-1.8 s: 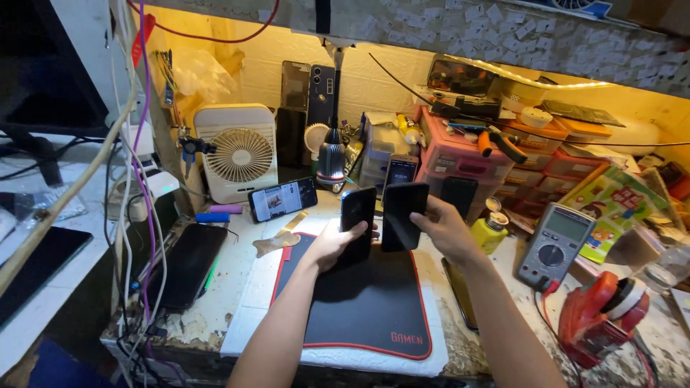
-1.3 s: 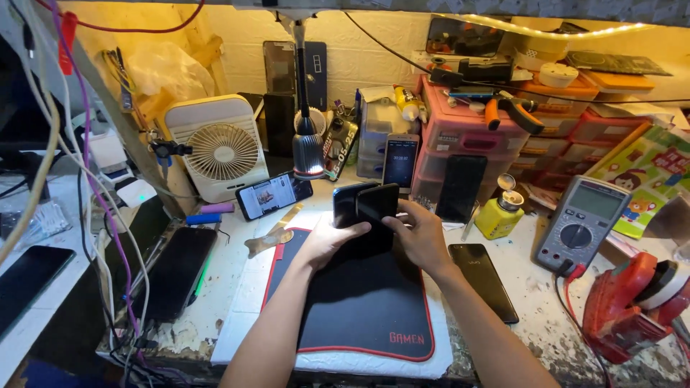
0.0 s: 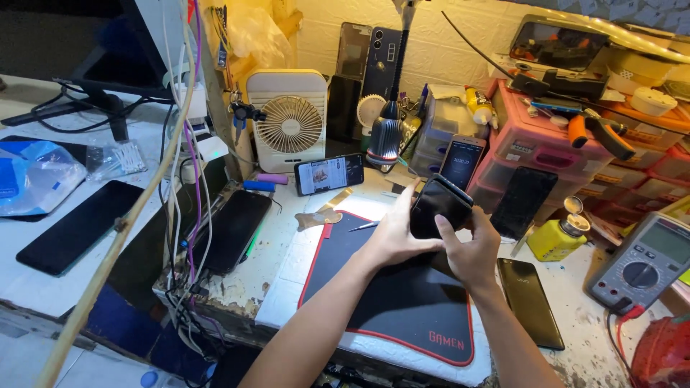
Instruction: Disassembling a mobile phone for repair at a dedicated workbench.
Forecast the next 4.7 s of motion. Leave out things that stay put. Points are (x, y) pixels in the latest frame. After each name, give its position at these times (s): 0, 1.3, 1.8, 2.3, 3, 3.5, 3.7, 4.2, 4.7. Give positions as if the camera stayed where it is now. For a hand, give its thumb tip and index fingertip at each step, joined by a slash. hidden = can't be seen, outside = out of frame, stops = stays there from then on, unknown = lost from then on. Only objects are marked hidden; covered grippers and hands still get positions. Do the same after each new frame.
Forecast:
blue smartphone: (440, 205) (434, 211) (427, 225) (424, 210) (424, 217) (443, 226) (447, 226) (442, 215) (437, 217)
black phone screen panel: (438, 211) (431, 218) (431, 228) (447, 225) (458, 230) (447, 228) (448, 227) (442, 217) (436, 220)
left hand: (446, 245)/(419, 175) (453, 242)/(426, 186) (448, 248)/(443, 209) (456, 240)/(419, 194) (421, 216)/(427, 197) (424, 219)/(436, 198) (438, 226)/(440, 191) (432, 220)/(432, 187) (424, 220)/(429, 195)
right hand: (440, 217)/(452, 220) (436, 226)/(445, 216) (439, 226)/(439, 211) (476, 221)/(462, 216) (483, 215)/(470, 218) (472, 213)/(470, 205) (470, 212)/(475, 203) (453, 215)/(455, 208) (446, 218)/(450, 190)

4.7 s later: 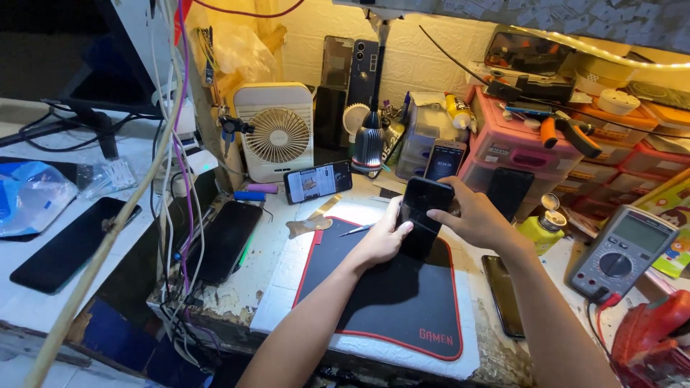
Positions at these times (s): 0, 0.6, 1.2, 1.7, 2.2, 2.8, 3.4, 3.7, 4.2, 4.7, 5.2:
blue smartphone: (423, 217) (420, 122) (335, 95) (325, 112) (326, 120) stops
black phone screen panel: (423, 219) (420, 124) (335, 97) (325, 114) stops
small silver screwdriver: (357, 230) (357, 230) (357, 230) (357, 230) (357, 230) (357, 230) (357, 230) (357, 230) (357, 230) (372, 223) (385, 218)
left hand: (410, 220)/(414, 195) (416, 215)/(420, 236) (426, 235)/(419, 248) (420, 241)/(406, 253) (416, 246)/(410, 252) (417, 243)/(404, 254) (412, 247)/(405, 255) (412, 245)/(407, 253) (418, 242)/(411, 251) (385, 199)/(385, 204) (380, 209)/(378, 212)
right hand: (431, 216)/(434, 190) (428, 107)/(440, 85) (339, 85)/(342, 75) (322, 105)/(326, 91) (319, 110)/(322, 96) (320, 104)/(328, 95) (323, 101)/(321, 98) (320, 102)/(323, 90) (333, 101)/(337, 81) (413, 198)/(412, 191) (409, 229)/(406, 223)

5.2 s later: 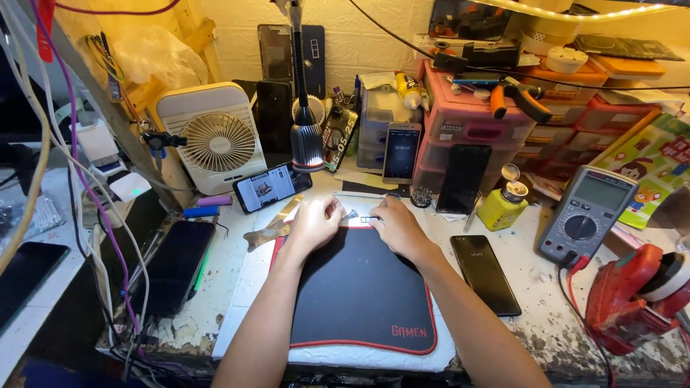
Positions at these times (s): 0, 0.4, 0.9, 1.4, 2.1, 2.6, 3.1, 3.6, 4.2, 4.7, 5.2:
blue smartphone: (274, 119) (274, 119) (274, 119) (269, 121) (289, 89) (427, 165) (420, 215) (415, 215) (410, 222) (406, 222) (404, 223)
SIM card tray: (369, 220) (369, 220) (369, 220) (369, 220) (369, 220) (369, 220) (369, 220) (371, 212) (374, 199) stops
small silver screwdriver: (347, 216) (344, 214) (315, 238) stops
left hand: (340, 208)/(339, 211) (327, 194)/(331, 193) (362, 218)/(357, 221) (365, 222)/(363, 218) (363, 221)/(360, 223) (357, 213)/(357, 209) (347, 201)/(350, 198) (373, 225)/(371, 223) (373, 203)/(372, 203) (373, 198)/(376, 200) (369, 193)/(367, 196)
right hand: (374, 223)/(371, 217) (376, 203)/(374, 199) (297, 93)/(297, 81) (268, 102)/(277, 89) (306, 66)/(313, 80) (447, 94)/(428, 122) (440, 160)/(426, 179) (436, 163)/(428, 182) (430, 165)/(420, 184) (423, 164)/(412, 182) (427, 170)/(417, 183)

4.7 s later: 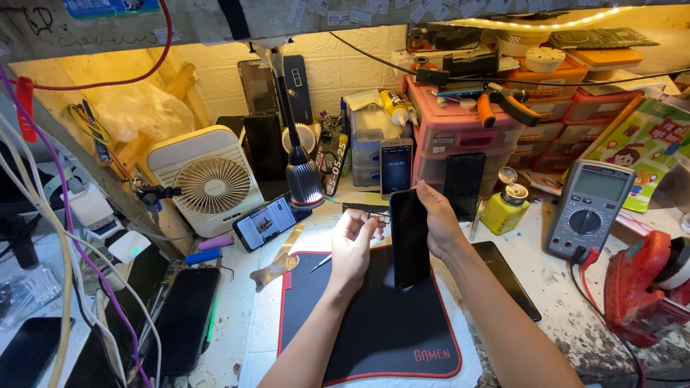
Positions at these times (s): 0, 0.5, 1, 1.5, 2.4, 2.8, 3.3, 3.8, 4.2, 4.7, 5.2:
blue smartphone: (409, 238) (407, 238) (406, 238) (402, 238) (397, 247) (396, 224) (398, 224) (393, 236) (371, 166) (277, 128) (263, 152)
left hand: (372, 218)/(376, 220) (367, 214)/(366, 217) (368, 216)/(367, 220) (371, 218)/(370, 223) (372, 225)/(372, 227) (371, 229)/(373, 219) (369, 221)/(363, 237) (382, 241)/(389, 232) (382, 238)/(393, 249) (401, 254)/(406, 266) (400, 260)/(408, 268)
right hand: (418, 179)/(409, 198) (422, 183)/(413, 197) (416, 181)/(407, 195) (411, 185)/(402, 200) (406, 193)/(399, 197) (388, 185)/(385, 191) (387, 190)/(381, 188) (408, 199)/(407, 203) (386, 124)/(388, 127) (282, 92)/(284, 95) (254, 122)/(259, 120)

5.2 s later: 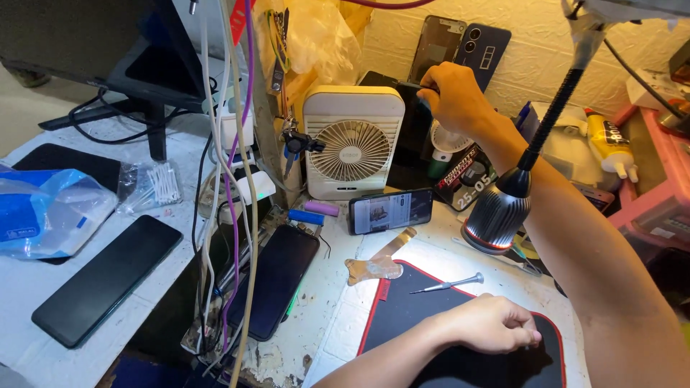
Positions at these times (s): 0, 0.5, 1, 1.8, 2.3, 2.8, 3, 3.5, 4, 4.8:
flat metal pry blade: (397, 242) (397, 242) (397, 242) (397, 242) (397, 242) (397, 242) (397, 242) (397, 242) (419, 257) (465, 287)
left hand: (535, 336)/(536, 347) (533, 341)/(525, 348) (529, 340)/(520, 347) (530, 345)/(521, 352) (536, 351)/(525, 360) (423, 250)/(419, 255) (405, 251)/(403, 245) (405, 250)/(403, 235) (403, 256)/(405, 254) (479, 299)/(478, 280)
right hand: (419, 91)/(424, 90) (410, 98)/(414, 97) (436, 97)/(429, 100) (433, 100)/(419, 92) (436, 95)/(430, 64) (478, 296)/(470, 278) (466, 301)/(452, 285) (511, 277)/(501, 253) (497, 277)/(491, 264) (491, 294)/(485, 283)

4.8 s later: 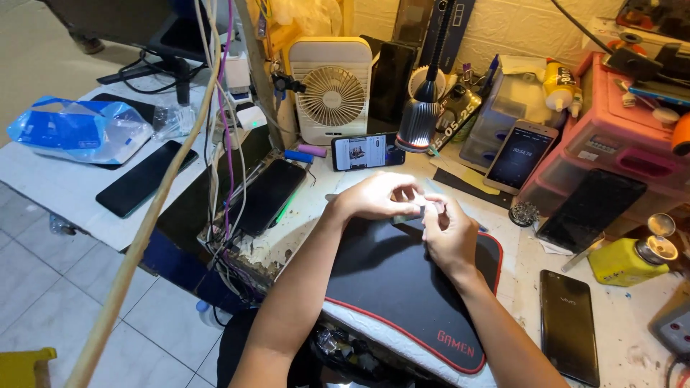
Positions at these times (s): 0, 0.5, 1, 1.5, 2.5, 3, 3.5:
flat metal pry blade: (415, 207) (412, 213) (421, 209) (398, 213) (382, 224) (380, 227) hidden
left hand: (418, 208)/(423, 198) (294, 209)/(280, 157) (298, 223)/(293, 158) (338, 221)/(347, 180) (345, 227)/(334, 236) (349, 225)/(338, 231) (259, 188)/(262, 191)
right hand: (431, 208)/(426, 198) (435, 208)/(430, 198) (438, 207)/(431, 200) (416, 212)/(414, 206) (394, 231)/(393, 239) unknown

